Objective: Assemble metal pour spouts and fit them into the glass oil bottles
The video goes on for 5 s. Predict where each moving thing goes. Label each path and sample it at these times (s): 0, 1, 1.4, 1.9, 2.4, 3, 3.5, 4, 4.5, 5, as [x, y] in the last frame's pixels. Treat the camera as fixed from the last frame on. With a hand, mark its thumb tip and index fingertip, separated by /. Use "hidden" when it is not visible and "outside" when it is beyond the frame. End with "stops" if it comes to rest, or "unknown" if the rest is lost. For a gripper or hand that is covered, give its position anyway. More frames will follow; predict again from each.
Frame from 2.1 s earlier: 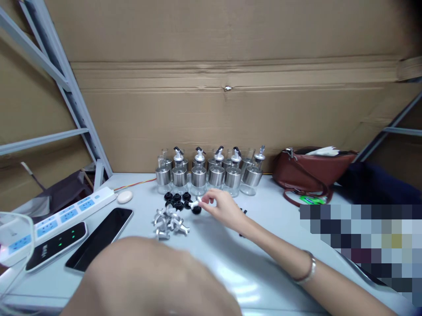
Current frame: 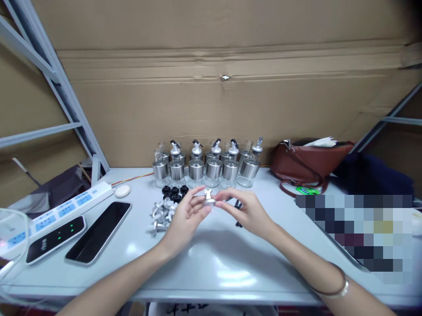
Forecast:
metal pour spout body: [208, 198] [219, 230] [215, 225] [213, 225] [211, 224] [213, 227] [217, 222] [220, 223] [222, 208] [224, 201]
small black spout plug: hidden hidden [238, 223] [225, 212] [222, 218] [223, 225] hidden hidden hidden hidden
black ribbed rubber stopper: [195, 202] [195, 202] [195, 202] [195, 202] [195, 202] [195, 202] [195, 202] [195, 202] [196, 202] [206, 202]
left hand: [212, 205]/[207, 190] [227, 243]/[220, 232] [223, 234]/[217, 225] [217, 231]/[210, 220] [216, 231]/[209, 223] [223, 233]/[211, 221] [225, 230]/[214, 220] [229, 233]/[218, 224] [193, 203]/[197, 196] [199, 204]/[200, 205]
right hand: [215, 203]/[214, 205] [245, 204]/[241, 209] [240, 223]/[237, 224] [229, 215]/[225, 214] [225, 222]/[225, 218] [223, 227]/[217, 224] [224, 213]/[214, 212] [223, 221]/[219, 215] [224, 205]/[222, 203] [226, 202]/[225, 199]

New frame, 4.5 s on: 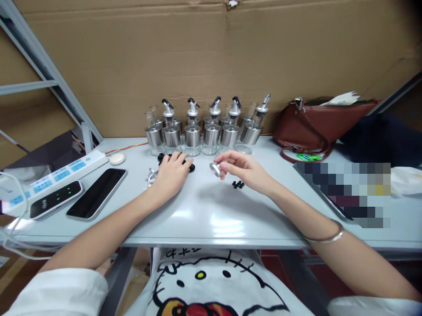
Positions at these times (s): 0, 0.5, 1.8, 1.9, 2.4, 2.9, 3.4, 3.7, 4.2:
black ribbed rubber stopper: [191, 167] [201, 165] [208, 172] [208, 172] [208, 172] [215, 174] [215, 178] [210, 173] [208, 178]
left hand: [187, 167]/[192, 161] [194, 167]/[194, 168] [207, 175]/[200, 176] [208, 175]/[200, 176] [210, 175]/[201, 176] [211, 176]/[208, 168] [213, 179]/[207, 178] [210, 175]/[202, 175] [209, 182]/[200, 178]
right hand: [218, 164]/[217, 164] [221, 161]/[220, 160] [217, 177]/[220, 173] [217, 178]/[220, 174] [217, 176]/[219, 173] [220, 165]/[216, 169] [214, 170]/[211, 173] [214, 175]/[207, 169] [211, 183]/[203, 175]

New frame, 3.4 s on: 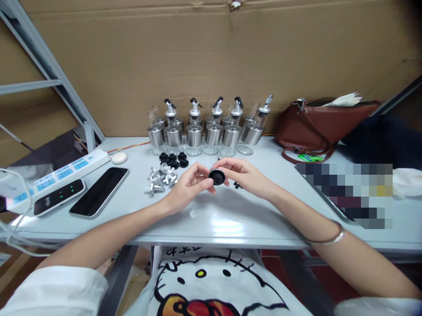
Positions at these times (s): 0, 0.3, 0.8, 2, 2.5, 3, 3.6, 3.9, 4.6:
metal pour spout body: [217, 174] hidden hidden [210, 186] [209, 177] [207, 180] [210, 178] [211, 182] [210, 179]
black ribbed rubber stopper: [217, 177] [212, 173] [210, 177] [210, 189] [209, 182] [206, 186] stops
black flip lever cap: hidden hidden hidden [234, 171] [234, 171] [237, 172] [219, 164] [214, 165] [212, 168]
left hand: [215, 179]/[208, 178] [212, 174]/[203, 174] [211, 181]/[201, 177] [208, 197]/[202, 187] [208, 187]/[211, 177] [204, 192]/[208, 183] [216, 190]/[207, 165] [218, 193]/[210, 165] [216, 189]/[212, 164]
right hand: [216, 169]/[213, 173] [216, 175]/[209, 168] [213, 183]/[204, 175] [216, 195]/[215, 190] [225, 167]/[221, 166] [242, 172]/[237, 174] [222, 165]/[227, 166] [218, 169]/[224, 170] [216, 174]/[219, 172]

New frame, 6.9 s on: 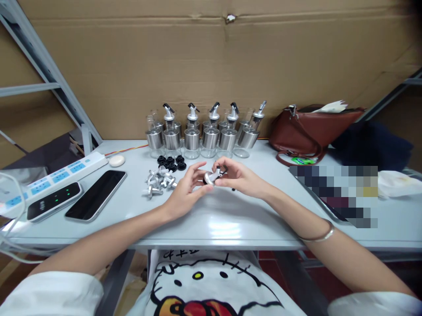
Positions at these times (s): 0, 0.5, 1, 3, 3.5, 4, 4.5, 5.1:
metal pour spout body: [212, 177] [207, 176] [204, 179] [133, 102] [246, 93] [223, 149] [213, 155] [214, 162]
black ribbed rubber stopper: [206, 179] [199, 175] [196, 178] hidden [242, 110] [222, 161] [209, 168] [211, 172]
black flip lever cap: [221, 173] [217, 178] [216, 181] [128, 98] [253, 67] [221, 133] [217, 138] [225, 147]
glass oil bottle with steel sleeve: [154, 140] [154, 140] [154, 140] [142, 136] [204, 163] [207, 194] stops
left hand: [212, 187]/[208, 165] [207, 181]/[208, 166] [210, 184]/[207, 174] [220, 219]/[223, 198] [214, 224]/[218, 175] [212, 222]/[216, 198] [213, 223]/[218, 200] [213, 224]/[219, 201]
right hand: [215, 184]/[216, 174] [218, 177]/[218, 174] [215, 190]/[212, 179] [142, 111]/[134, 101] [220, 126]/[241, 99] [209, 165]/[219, 147] [211, 148]/[209, 156] [214, 159]/[207, 160]

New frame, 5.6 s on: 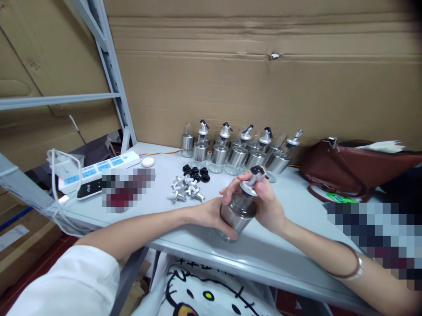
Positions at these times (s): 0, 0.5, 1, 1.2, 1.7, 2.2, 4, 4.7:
metal pour spout body: [251, 184] [253, 187] [252, 186] [257, 164] [195, 88] [176, 111] [187, 126] [187, 126]
black flip lever cap: [258, 171] [262, 174] [259, 174] [263, 149] [202, 67] [174, 103] [187, 120] [187, 120]
glass oil bottle with steel sleeve: [237, 212] [239, 214] [241, 214] [246, 202] [196, 143] [178, 142] [185, 150] [185, 150]
left hand: [242, 243]/[251, 214] [244, 244]/[250, 216] [244, 249]/[257, 212] [246, 247]/[252, 216] [242, 234]/[247, 222] [242, 232]/[246, 224] [224, 206]/[227, 205] [203, 190]/[206, 190]
right hand: [255, 181]/[240, 180] [262, 187]/[245, 182] [262, 186]/[245, 180] [265, 168]/[261, 154] [193, 91]/[208, 86] [171, 114]/[172, 109] unknown

